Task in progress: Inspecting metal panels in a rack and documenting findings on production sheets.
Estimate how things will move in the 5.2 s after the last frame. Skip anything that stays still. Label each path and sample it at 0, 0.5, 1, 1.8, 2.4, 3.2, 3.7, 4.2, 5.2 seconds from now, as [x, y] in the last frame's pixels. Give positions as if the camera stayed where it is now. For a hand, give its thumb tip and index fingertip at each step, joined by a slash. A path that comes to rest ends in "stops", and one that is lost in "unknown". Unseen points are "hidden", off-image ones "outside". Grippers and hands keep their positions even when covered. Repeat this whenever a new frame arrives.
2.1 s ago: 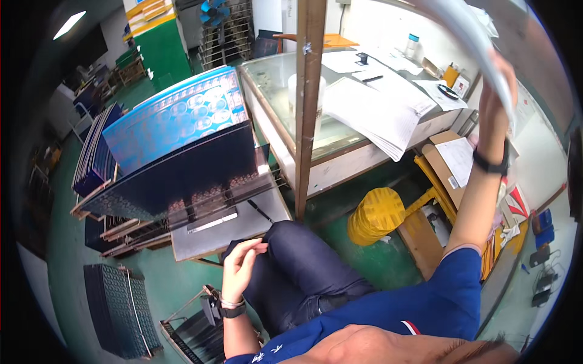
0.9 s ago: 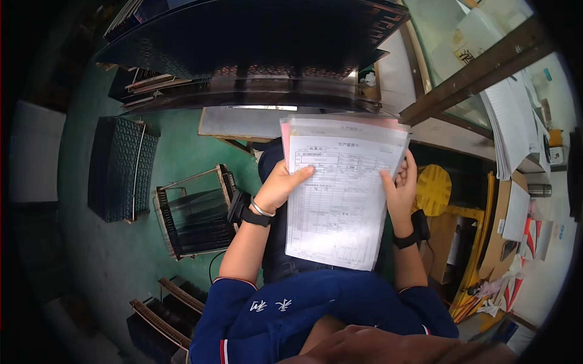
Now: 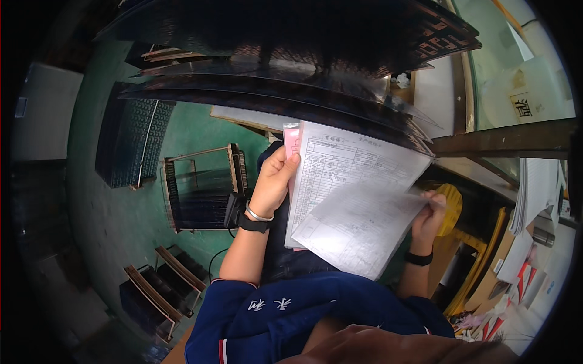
stack of white and pink sleeved production sheets: [351, 218] [352, 226] [341, 219] [370, 207] [376, 202] [370, 194] [372, 190] [370, 193] [351, 207]
single white sleeved production sheet: [351, 164] [355, 172] [355, 162] [386, 134] [383, 124] [371, 120] [371, 115] [371, 118] [370, 125]
left hand: [298, 155]/[307, 149] [295, 153]/[306, 148] [282, 159]/[277, 135] [233, 172]/[222, 174] [233, 190]/[227, 191] [235, 198]/[227, 203] [228, 203]/[222, 215] [230, 211]/[226, 215] [224, 216]/[224, 216]
right hand: [439, 197]/[433, 196] [428, 197]/[421, 205] [415, 202]/[409, 202] [426, 194]/[423, 184] [427, 189]/[425, 178] [421, 185]/[420, 171] [422, 184]/[420, 170] [423, 190]/[420, 181] [410, 190]/[407, 185]

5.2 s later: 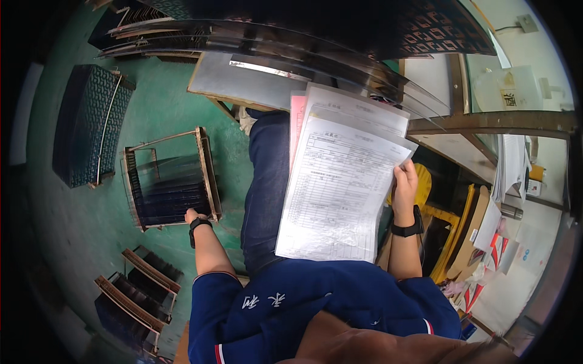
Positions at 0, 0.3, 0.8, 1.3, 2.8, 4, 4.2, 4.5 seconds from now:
stack of white and pink sleeved production sheets: [339, 187] [338, 187] [339, 187] [339, 188] [349, 217] [338, 207] stops
single white sleeved production sheet: [357, 106] [355, 105] [353, 106] [352, 106] [348, 159] [325, 153] [322, 153] [316, 155]
left hand: [191, 209]/[190, 209] [192, 209]/[192, 208] [195, 213]/[189, 211] [186, 179]/[174, 168] [297, 142]/[295, 125] [269, 144]/[267, 142] [266, 143]/[265, 141] [257, 143]/[258, 142]
right hand: [396, 167]/[394, 163] [395, 167]/[393, 167] [397, 166]/[391, 161] [394, 166]/[389, 163] [411, 178]/[405, 188] [406, 177]/[398, 180] stops

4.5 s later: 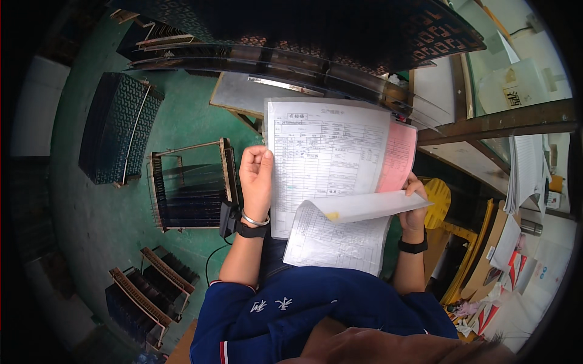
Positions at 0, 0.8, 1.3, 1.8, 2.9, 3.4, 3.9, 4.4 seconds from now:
stack of white and pink sleeved production sheets: [351, 218] [352, 190] [355, 207] [349, 194] hidden hidden hidden hidden
single white sleeved production sheet: [323, 166] [239, 160] [233, 161] [235, 160] [264, 161] [243, 176] [234, 190] [220, 191]
left hand: [269, 152]/[270, 152] [179, 171]/[180, 165] [174, 175]/[175, 170] [182, 167]/[185, 162] [222, 162]/[219, 148] [208, 184]/[204, 171] [215, 200]/[209, 182] [202, 223]/[195, 201]
right hand: [417, 191]/[408, 195] [419, 194]/[408, 197] [432, 210]/[416, 212] [398, 180]/[403, 162] unknown

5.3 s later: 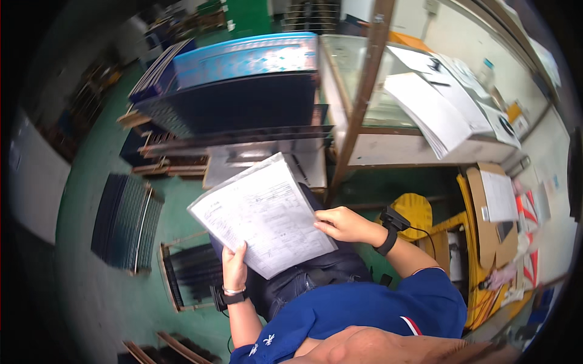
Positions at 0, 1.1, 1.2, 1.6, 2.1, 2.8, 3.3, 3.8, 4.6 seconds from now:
single white sleeved production sheet: [262, 217] [325, 212] [324, 207] [329, 208] stops
black pen: [439, 84] [440, 90] [435, 87] [442, 88] [442, 87] hidden hidden [431, 68] [413, 80]
left hand: [244, 243]/[241, 231] [296, 219]/[298, 217] [296, 216]/[298, 211] [302, 212]/[303, 207] [302, 213]/[303, 208] [302, 214]/[304, 209] [305, 214]/[308, 210] [302, 214]/[304, 215] [300, 213]/[303, 213]
right hand: [319, 225]/[323, 222] [447, 90]/[444, 88] [446, 88]/[444, 88] [453, 90]/[451, 88] [450, 88]/[450, 86] [409, 74]/[404, 75] [406, 80]/[404, 80] [403, 83]/[404, 85] [398, 89]/[402, 91]

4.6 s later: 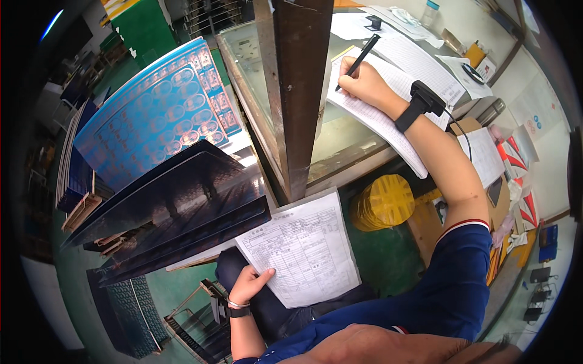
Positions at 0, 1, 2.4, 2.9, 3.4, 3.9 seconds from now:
black pen: [358, 62] [361, 57] [373, 41] [374, 41] [382, 46] [387, 50]
right hand: [340, 80]/[345, 82] [341, 76]/[345, 78] [342, 73]/[349, 76] [343, 73]/[350, 76] [358, 56]/[360, 65] [372, 56]/[372, 61]

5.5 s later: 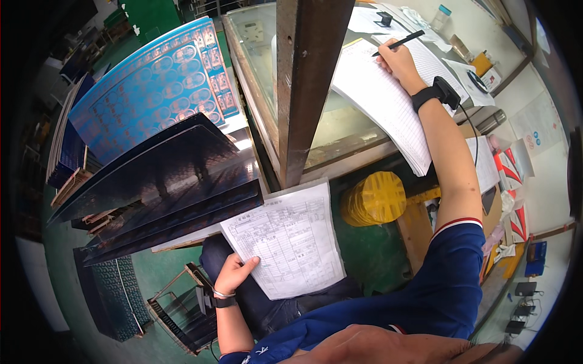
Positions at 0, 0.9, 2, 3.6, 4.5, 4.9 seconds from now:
black pen: [398, 44] [396, 42] [397, 40] [394, 40] [395, 38] [439, 67]
right hand: [378, 49]/[380, 55] [378, 48]/[380, 54] [380, 45]/[383, 52] [377, 46]/[379, 51] [378, 40]/[378, 48] [437, 79]/[428, 68]

